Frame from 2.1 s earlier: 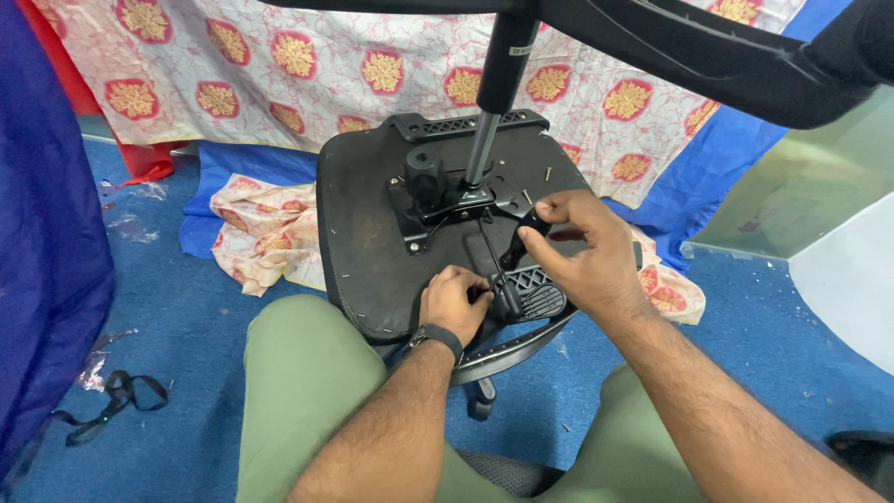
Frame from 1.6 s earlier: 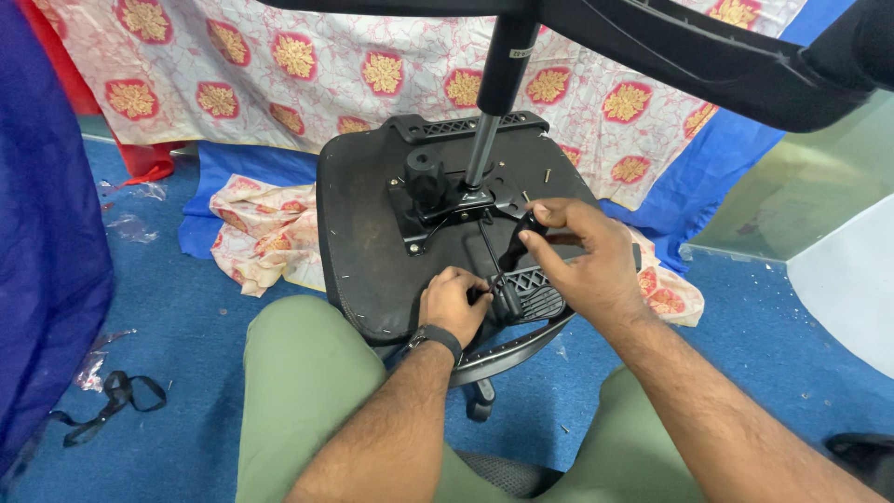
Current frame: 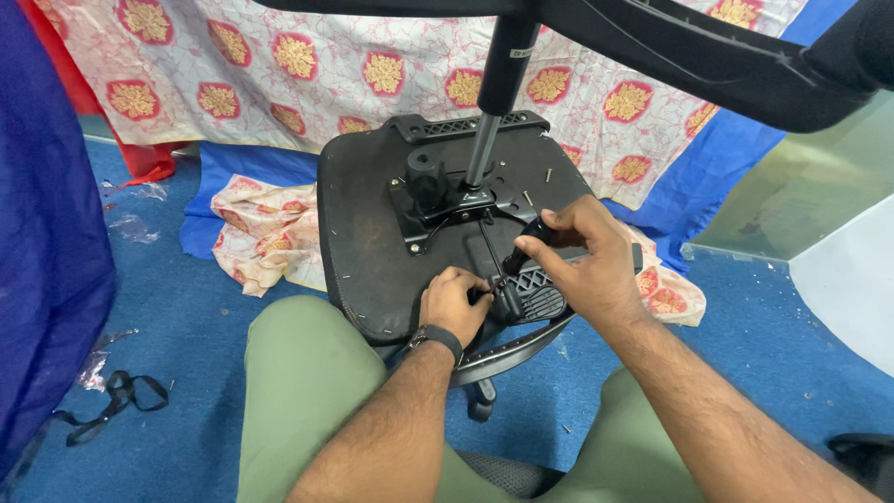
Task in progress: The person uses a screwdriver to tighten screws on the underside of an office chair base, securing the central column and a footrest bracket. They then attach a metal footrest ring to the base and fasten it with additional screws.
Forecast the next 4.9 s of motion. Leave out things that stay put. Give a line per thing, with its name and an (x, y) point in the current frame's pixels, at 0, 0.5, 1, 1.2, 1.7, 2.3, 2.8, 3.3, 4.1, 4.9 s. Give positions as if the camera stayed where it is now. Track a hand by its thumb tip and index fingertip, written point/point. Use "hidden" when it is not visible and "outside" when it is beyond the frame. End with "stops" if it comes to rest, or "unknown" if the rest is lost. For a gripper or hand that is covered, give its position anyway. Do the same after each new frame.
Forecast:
left hand: (489, 299)/(486, 291) (489, 298)/(486, 290) (488, 299)/(485, 290) (488, 300)/(484, 290) (489, 299)/(485, 290) (475, 296)/(485, 291) (464, 292)/(481, 286) (471, 292)/(482, 286) stops
right hand: (523, 242)/(550, 227) (528, 244)/(546, 231) (540, 244)/(546, 226) (534, 242)/(549, 225) (540, 241)/(548, 217) (530, 240)/(552, 230) (534, 240)/(551, 221) (534, 245)/(540, 211) (535, 240)/(541, 217) (522, 239)/(541, 227)

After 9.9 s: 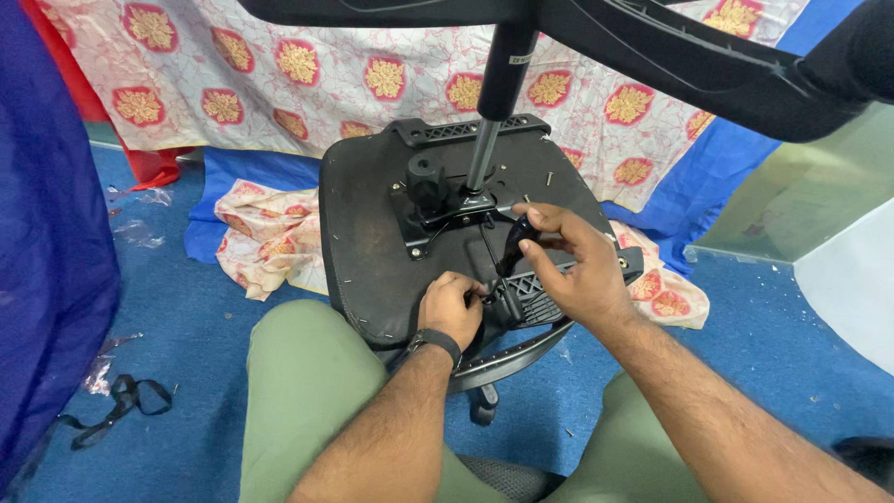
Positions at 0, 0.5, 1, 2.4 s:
left hand: (475, 297)/(482, 293) (474, 298)/(481, 294) (485, 304)/(484, 295) (494, 300)/(485, 296)

